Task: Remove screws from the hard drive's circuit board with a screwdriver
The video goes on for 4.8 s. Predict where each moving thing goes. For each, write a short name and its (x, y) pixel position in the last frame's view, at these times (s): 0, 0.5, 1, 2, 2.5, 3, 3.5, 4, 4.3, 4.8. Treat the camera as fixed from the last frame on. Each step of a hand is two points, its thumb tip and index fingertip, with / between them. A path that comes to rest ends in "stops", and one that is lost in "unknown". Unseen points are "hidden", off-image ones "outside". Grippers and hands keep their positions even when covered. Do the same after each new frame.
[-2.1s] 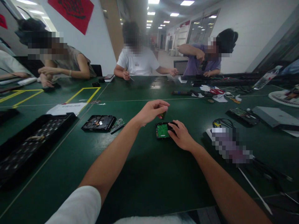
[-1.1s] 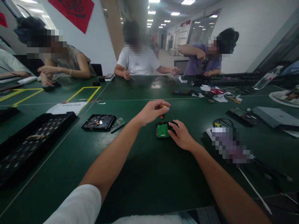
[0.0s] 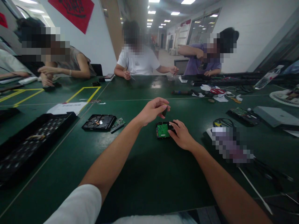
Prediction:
left hand: (168, 106)/(169, 104) (169, 107)/(169, 108) (168, 105)/(169, 107) (170, 108)/(171, 107) (167, 106)/(170, 108) (170, 108)/(170, 110) (168, 107)/(170, 109) (170, 107)/(169, 110) (171, 109)/(171, 108) (167, 106)/(171, 106)

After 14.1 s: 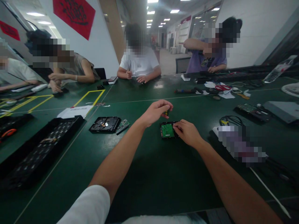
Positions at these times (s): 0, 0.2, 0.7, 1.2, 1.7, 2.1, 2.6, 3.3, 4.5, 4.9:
right hand: (175, 127)/(174, 127) (175, 127)/(174, 127) (175, 127)/(174, 128) (175, 127)/(174, 128) (175, 127)/(174, 128) (175, 126)/(174, 128) (175, 126)/(174, 127) (176, 126)/(174, 127) (176, 126)/(174, 127) (181, 127)/(175, 125)

